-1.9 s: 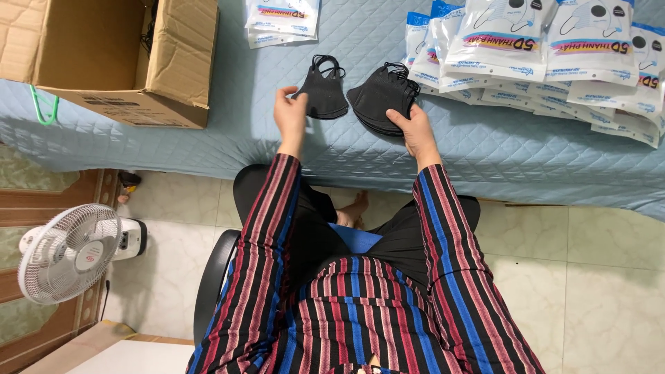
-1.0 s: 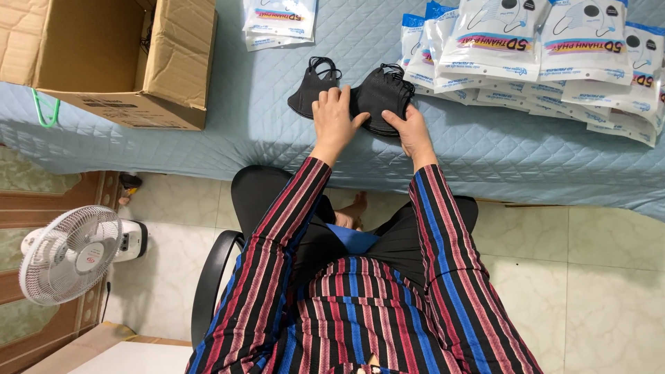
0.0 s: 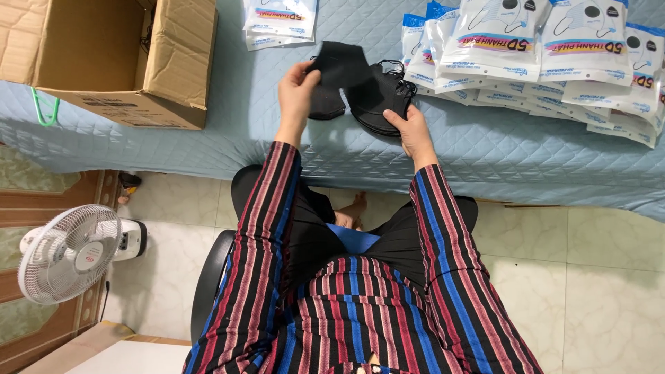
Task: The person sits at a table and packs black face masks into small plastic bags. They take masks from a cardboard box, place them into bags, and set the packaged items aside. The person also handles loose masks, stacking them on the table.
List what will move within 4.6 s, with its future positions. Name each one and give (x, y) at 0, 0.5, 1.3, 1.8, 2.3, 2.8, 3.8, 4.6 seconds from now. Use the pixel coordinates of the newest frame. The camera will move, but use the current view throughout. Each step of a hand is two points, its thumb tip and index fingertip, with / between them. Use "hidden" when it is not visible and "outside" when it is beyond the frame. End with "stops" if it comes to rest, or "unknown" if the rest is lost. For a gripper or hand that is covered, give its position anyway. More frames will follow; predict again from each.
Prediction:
black face mask: (341, 65) (314, 87) (314, 90) (315, 86) (315, 86) hidden hidden hidden
black face mask: hidden (376, 93) (376, 95) (374, 93) (373, 92) (350, 65) (314, 91) (309, 88)
left hand: (317, 73)/(317, 63) (297, 97)/(293, 86) (301, 99)/(290, 90) (340, 91)/(319, 77) (356, 98)/(343, 84) (328, 70)/(326, 63) (297, 104)/(291, 90) (344, 105)/(338, 89)

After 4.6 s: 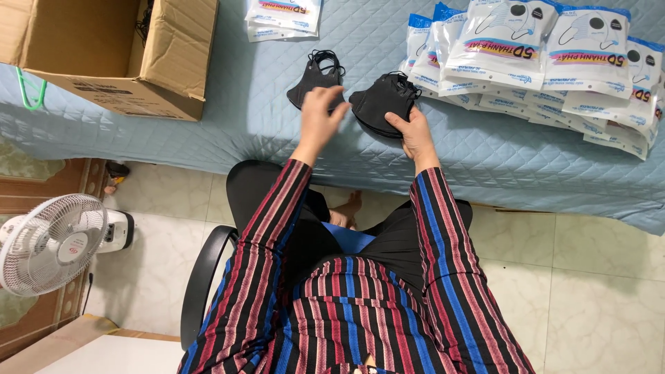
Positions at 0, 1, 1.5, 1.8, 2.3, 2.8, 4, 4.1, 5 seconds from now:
black face mask: (381, 101) (384, 100) (374, 100) (342, 62) (320, 87) (321, 88) (314, 87) stops
left hand: (349, 104)/(344, 88) (374, 127)/(363, 103) (350, 105)/(349, 94) (317, 67)/(315, 56) (303, 92)/(301, 82) (304, 95)/(302, 85) (368, 118)/(358, 90) (368, 118)/(359, 93) (366, 122)/(362, 106)

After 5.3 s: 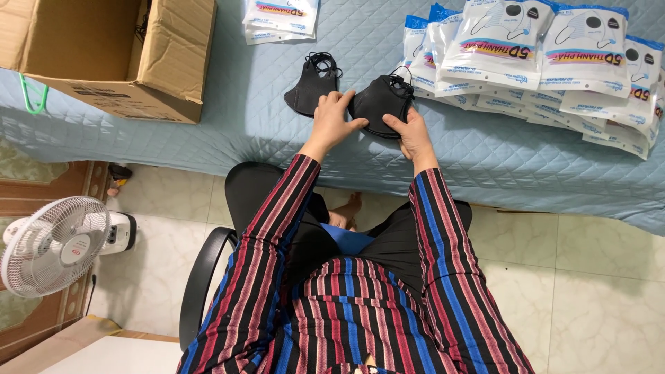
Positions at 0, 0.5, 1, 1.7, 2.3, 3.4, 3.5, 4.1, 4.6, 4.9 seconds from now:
pile of black masks: (312, 88) (312, 88) (312, 88) (312, 88) (312, 88) (319, 83) (320, 85) (331, 92) (326, 96) (319, 88)
black face mask: (380, 101) (381, 102) (381, 102) (380, 100) (322, 68) (319, 91) (319, 92) (323, 94) hidden hidden
left hand: (367, 122)/(353, 92) (365, 125)/(357, 97) (365, 124)/(355, 101) (364, 118)/(362, 101) (306, 76)/(300, 58) (320, 123)/(287, 69) (320, 126)/(287, 70) (325, 126)/(296, 74) (322, 108)/(298, 88) (318, 103)/(306, 92)
right hand: (381, 115)/(391, 100) (380, 114)/(390, 101) (382, 114)/(391, 101) (382, 114)/(392, 102) (390, 112)/(393, 110) (390, 116)/(395, 103) (389, 115)/(394, 103) (399, 110)/(395, 103) (406, 108)/(395, 107) (407, 107)/(391, 104)

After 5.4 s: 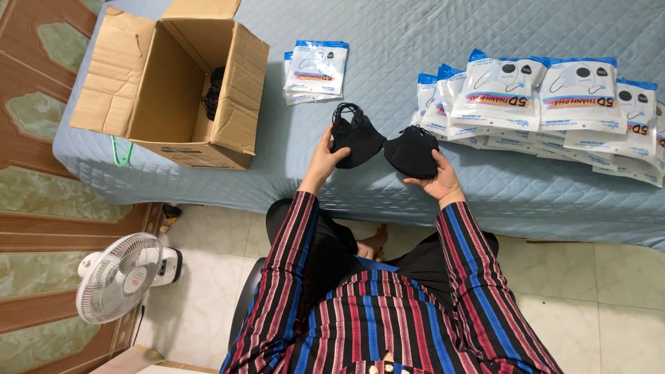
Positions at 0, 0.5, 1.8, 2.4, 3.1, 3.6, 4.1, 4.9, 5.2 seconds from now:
pile of black masks: (355, 139) (366, 150) (359, 151) stops
black face mask: hidden (413, 149) (368, 124) (363, 149) (359, 143) (359, 143) (359, 143) (359, 143) hidden
black face mask: hidden hidden (418, 150) (418, 150) (415, 151) (414, 151) (412, 150) (408, 152) (361, 121)
left hand: (353, 148)/(335, 120) (351, 159)/(338, 126) (346, 140)/(343, 129) (349, 164)/(348, 151) (357, 173)/(346, 132) (387, 163)/(378, 136) (393, 163)/(386, 138) (386, 162)/(387, 157) (347, 135)/(344, 128)
right hand: (434, 148)/(415, 147) (421, 151)/(410, 144) (423, 158)/(421, 151) (426, 158)/(424, 151) (428, 158)/(423, 151) (422, 164)/(421, 152) stops

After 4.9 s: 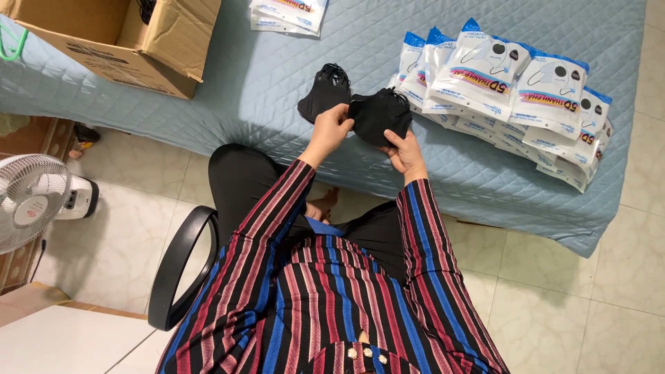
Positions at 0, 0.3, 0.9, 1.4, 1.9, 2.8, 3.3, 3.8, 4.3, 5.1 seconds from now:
black face mask: (377, 114) (336, 66) (324, 97) (324, 96) (324, 96) hidden hidden hidden hidden hidden
black face mask: hidden (382, 115) (380, 115) (380, 115) (377, 115) (335, 69) (326, 89) (324, 97) (321, 91) (321, 91)
left hand: (351, 121)/(353, 116) (315, 81)/(313, 71) (310, 109)/(302, 94) (305, 105)/(297, 93) (361, 114)/(352, 88) (313, 71)/(312, 65) (309, 98)/(307, 89) (308, 102)/(300, 92) (345, 101)/(336, 88) (358, 122)/(353, 96)

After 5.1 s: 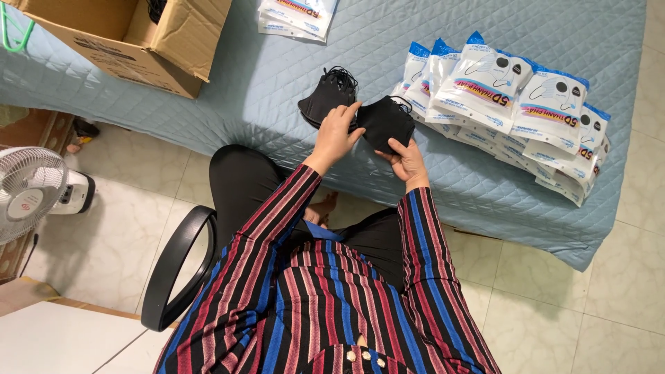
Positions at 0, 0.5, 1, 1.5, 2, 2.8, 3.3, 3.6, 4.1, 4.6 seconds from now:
stack of black masks: (387, 125) (387, 123) (388, 124) (388, 125) (388, 125) (388, 124) (388, 125) (389, 124) (381, 114) (353, 114)
black face mask: (386, 123) (386, 121) (387, 122) (385, 123) (359, 92) (330, 100) (337, 102) (337, 102) (337, 102) hidden
left hand: (362, 129)/(359, 104) (364, 127)/(360, 104) (366, 126)/(364, 116) (361, 129)/(363, 123) (343, 101)/(342, 97) (317, 117)/(302, 97) (332, 135)/(313, 78) (334, 134)/(319, 82) stops
right hand: (388, 139)/(391, 128) (388, 137)/(390, 126) (388, 139)/(391, 126) (388, 138)/(391, 126) (390, 136)/(393, 126) (391, 136)/(392, 125) (390, 136)/(391, 124) (391, 136)/(393, 125) (385, 123)/(389, 114) (358, 121)/(361, 113)

